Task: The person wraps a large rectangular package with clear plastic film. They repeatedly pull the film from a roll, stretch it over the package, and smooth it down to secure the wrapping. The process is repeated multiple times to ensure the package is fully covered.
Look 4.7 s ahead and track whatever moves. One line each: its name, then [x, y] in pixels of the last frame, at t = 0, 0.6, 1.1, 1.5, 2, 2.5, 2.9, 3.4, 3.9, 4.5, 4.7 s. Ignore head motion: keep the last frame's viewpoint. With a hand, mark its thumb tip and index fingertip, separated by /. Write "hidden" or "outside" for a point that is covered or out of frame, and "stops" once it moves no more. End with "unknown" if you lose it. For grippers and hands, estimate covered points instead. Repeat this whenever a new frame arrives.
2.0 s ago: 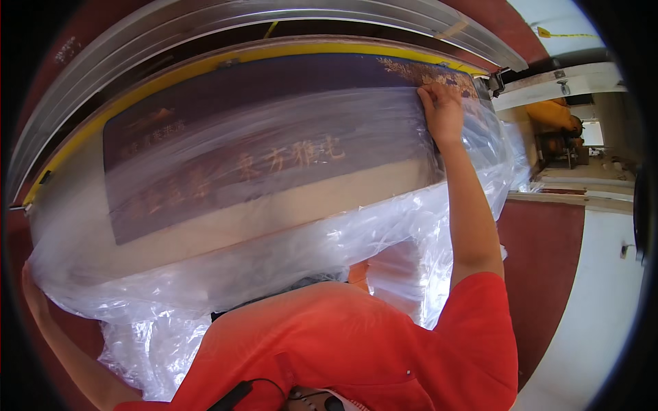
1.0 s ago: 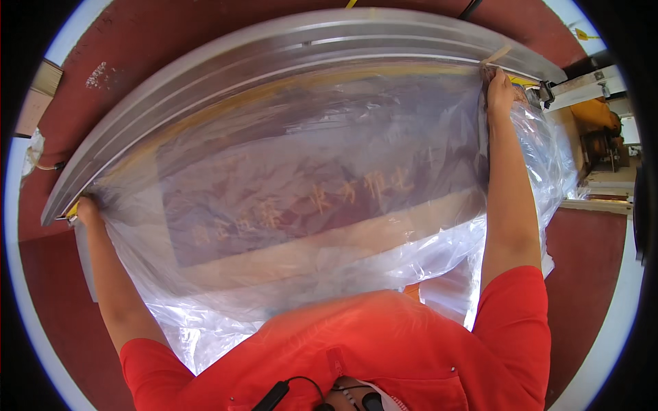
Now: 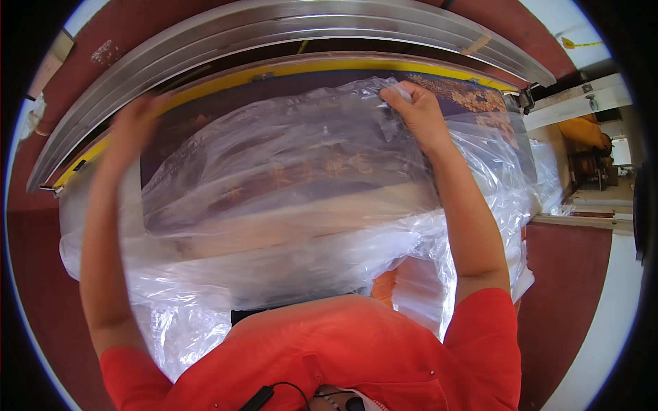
clear plastic film sheet: [298, 206] [309, 236] [317, 212] [269, 232] [199, 272] [207, 264] [289, 230] [308, 211] [313, 220] [293, 210] [287, 185]
left hand: [151, 114]/[148, 116] [77, 254]/[78, 258] [73, 188]/[73, 191] [74, 215]/[72, 216] [76, 210]/[75, 210] [76, 201]/[75, 201] [71, 207]/[70, 208] [70, 210]/[69, 212] [68, 235]/[68, 236] [50, 218]/[48, 221] [53, 193]/[57, 197]
right hand: [381, 93]/[382, 97] [352, 186]/[364, 173] [606, 161]/[617, 147] [485, 129]/[495, 114] [171, 342]/[142, 301] [381, 345]/[324, 297] [552, 198]/[537, 176] [467, 158]/[484, 136] [464, 123]/[474, 112] [480, 96]/[476, 105] [476, 68]/[473, 79]

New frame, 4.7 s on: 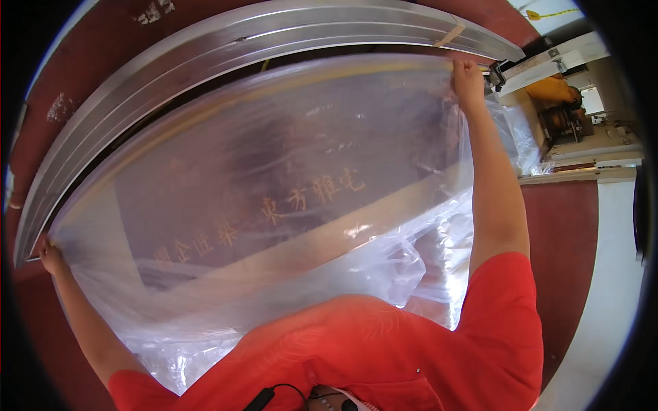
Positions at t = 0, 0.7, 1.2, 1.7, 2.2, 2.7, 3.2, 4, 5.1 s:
clear plastic film sheet: [283, 206] [275, 197] [271, 209] [354, 237] [403, 219] [321, 237] [351, 210] [318, 242] [209, 292]
left hand: [48, 235]/[52, 239] [48, 236]/[53, 235] [34, 258]/[43, 253] [312, 140]/[295, 125] [403, 114]/[390, 114] [54, 303]/[53, 290] [59, 241]/[57, 244] [66, 284]/[60, 280] [68, 250]/[68, 252]
right hand: [458, 65]/[456, 75] [456, 64]/[452, 69] [403, 70]/[402, 62] [326, 244]/[325, 189] [377, 249]/[389, 209] [282, 201]/[286, 175] [597, 131]/[601, 111] [502, 144]/[513, 140] [442, 90]/[444, 73]

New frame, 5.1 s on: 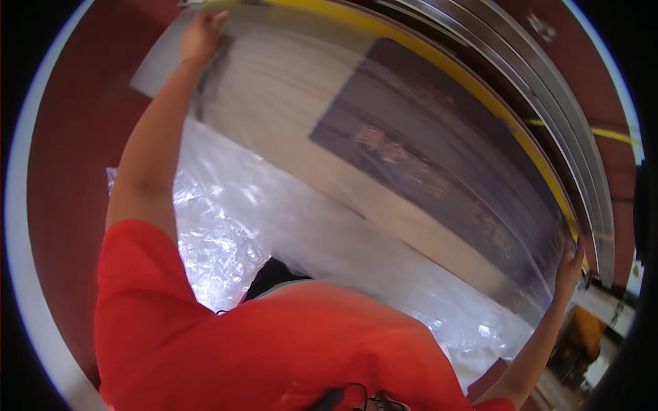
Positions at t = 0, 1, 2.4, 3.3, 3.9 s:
clear plastic film sheet: [334, 195] [356, 208] [409, 234] [424, 189] [424, 192]
left hand: [220, 18]/[213, 20] [222, 14]/[219, 19] [135, 54]/[149, 50] outside outside
right hand: [568, 248]/[576, 240] [566, 369]/[576, 349] [541, 234]/[546, 234] [574, 214]/[569, 224] [581, 225]/[567, 223]

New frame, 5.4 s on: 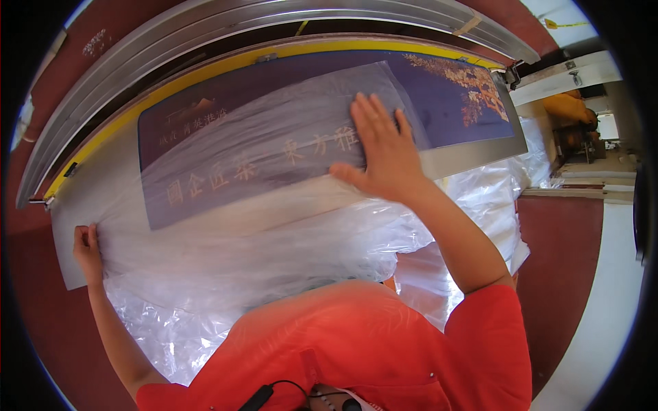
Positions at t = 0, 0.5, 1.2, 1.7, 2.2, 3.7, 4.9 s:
clear plastic film sheet: [262, 216] [257, 231] [256, 181] [259, 177] [264, 175] [361, 253] [383, 182]
left hand: [90, 225]/[90, 237] [75, 268]/[78, 267] [82, 137]/[81, 152] [77, 154]/[77, 163] [70, 144]/[77, 140] [70, 224]/[67, 224] [77, 217]/[70, 208]
right hand: [347, 145]/[372, 95] [393, 66]/[405, 67] [397, 34]/[403, 46] [417, 39]/[404, 43] [400, 31]/[393, 44] [591, 179]/[588, 175] [454, 213]/[462, 210]

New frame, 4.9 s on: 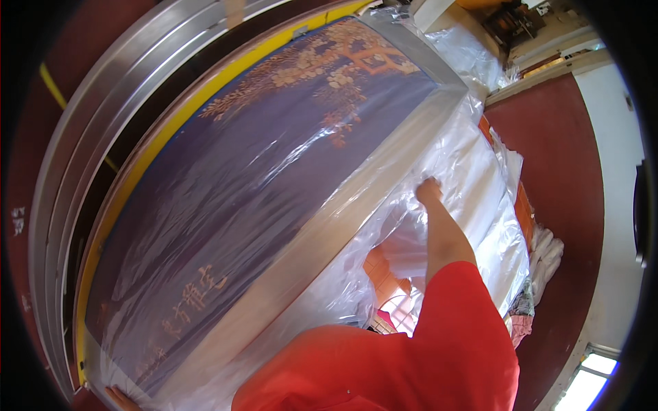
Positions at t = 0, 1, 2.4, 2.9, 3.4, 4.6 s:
clear plastic film sheet: [308, 226] [327, 312] [202, 381] [195, 385] [205, 371] [206, 351]
left hand: [112, 389]/[104, 384] [143, 374]/[110, 340] outside/[115, 409] [108, 386]/[98, 387] [130, 374]/[109, 371] [116, 400]/[119, 401]
right hand: [418, 185]/[425, 175] [389, 284]/[385, 276] [255, 196]/[233, 150] [283, 173]/[262, 130] [314, 110]/[314, 72] [241, 218]/[205, 164]

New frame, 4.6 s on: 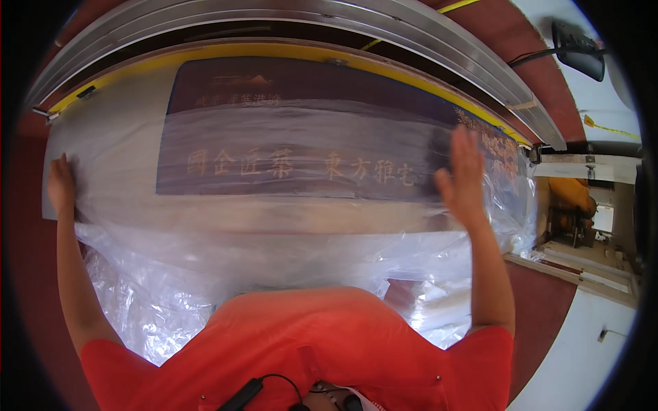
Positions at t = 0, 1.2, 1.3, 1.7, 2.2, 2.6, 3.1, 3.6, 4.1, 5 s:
clear plastic film sheet: [293, 211] [282, 183] [284, 178] [279, 173] [281, 179] [275, 205] [344, 228] [293, 232] [287, 238] [258, 172]
left hand: [62, 160]/[61, 165] [82, 81]/[84, 87] [93, 72]/[90, 83] [87, 85]/[83, 95] [93, 75]/[99, 76] [65, 128]/[65, 118] [233, 144]/[217, 154] [86, 180]/[81, 191] [60, 230]/[64, 229] [98, 75]/[105, 81]
right hand: [437, 169]/[458, 134] [477, 99]/[473, 106] [468, 90]/[469, 103] [482, 101]/[471, 104] [469, 94]/[463, 102] [395, 107]/[394, 113] [454, 150]/[471, 142] [422, 173]/[459, 146] [465, 120]/[468, 122] [495, 110]/[483, 114]

